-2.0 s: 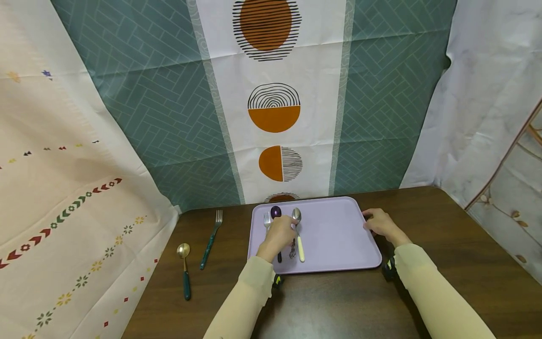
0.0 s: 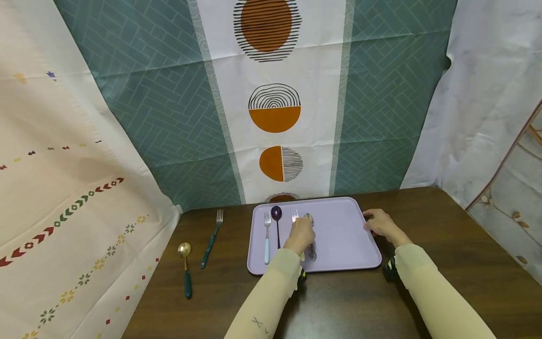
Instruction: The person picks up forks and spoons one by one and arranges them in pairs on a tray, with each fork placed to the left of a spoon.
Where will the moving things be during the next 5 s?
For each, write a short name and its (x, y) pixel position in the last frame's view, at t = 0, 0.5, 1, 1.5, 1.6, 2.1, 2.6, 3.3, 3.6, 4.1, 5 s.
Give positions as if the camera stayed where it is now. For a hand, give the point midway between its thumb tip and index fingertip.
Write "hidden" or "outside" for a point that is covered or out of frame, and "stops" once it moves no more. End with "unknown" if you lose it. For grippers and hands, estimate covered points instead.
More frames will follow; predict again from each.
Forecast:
left hand: (308, 233) (308, 233) (308, 233) (307, 233) (307, 233) (307, 233) (306, 231) (285, 221) (275, 220) (257, 222) (232, 228)

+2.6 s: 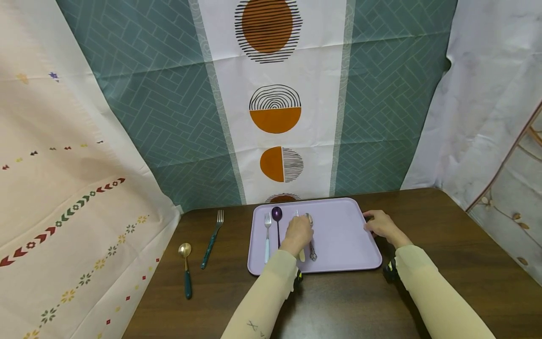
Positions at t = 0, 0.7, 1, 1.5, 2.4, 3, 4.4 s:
left hand: (307, 231) (286, 222) (276, 221) (258, 222) (233, 229) (218, 229) (212, 234)

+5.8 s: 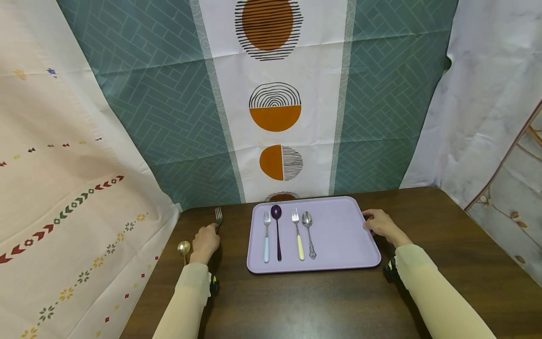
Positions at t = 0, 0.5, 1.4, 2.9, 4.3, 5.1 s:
green-handled fork: (212, 237) (218, 233) (230, 227) (258, 226) (281, 222) (297, 226)
left hand: (212, 230) (219, 226) (232, 220) (260, 219) (283, 215) (298, 218)

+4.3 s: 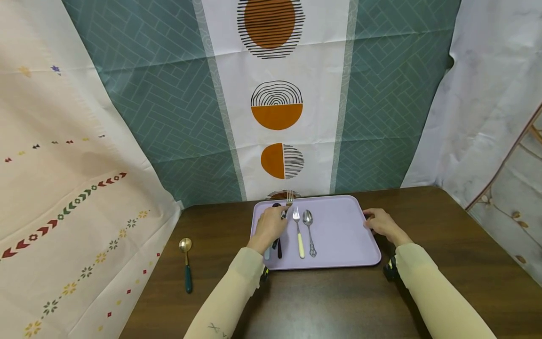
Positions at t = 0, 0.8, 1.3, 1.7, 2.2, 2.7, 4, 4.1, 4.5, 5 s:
green-handled fork: (282, 220) (298, 224) (312, 224) (319, 225) (326, 228) (329, 229) stops
left hand: (284, 213) (299, 216) (313, 218) (319, 219) (326, 223) (328, 228) (332, 235) stops

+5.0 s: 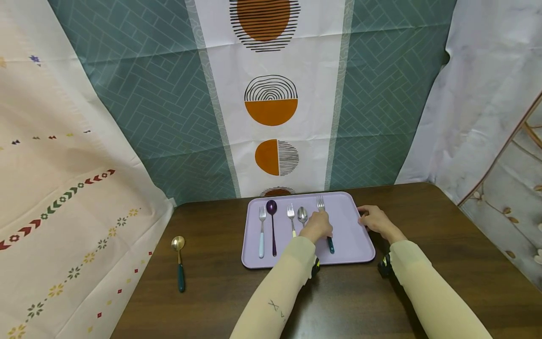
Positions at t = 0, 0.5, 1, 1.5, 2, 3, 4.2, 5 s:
left hand: (326, 232) (327, 232) (327, 232) (328, 233) (326, 231) (282, 211) (235, 214) (206, 215)

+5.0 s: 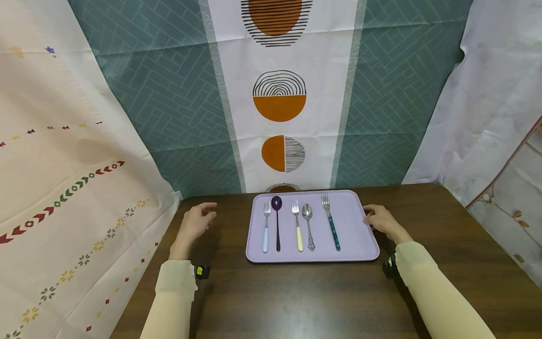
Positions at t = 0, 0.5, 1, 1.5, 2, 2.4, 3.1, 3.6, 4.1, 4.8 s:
gold spoon with green handle: (185, 255) (185, 255) (185, 255) (185, 256) (185, 256) (186, 252) (199, 238) (208, 235) (220, 234) (235, 230)
left hand: (212, 209) (191, 218) unknown

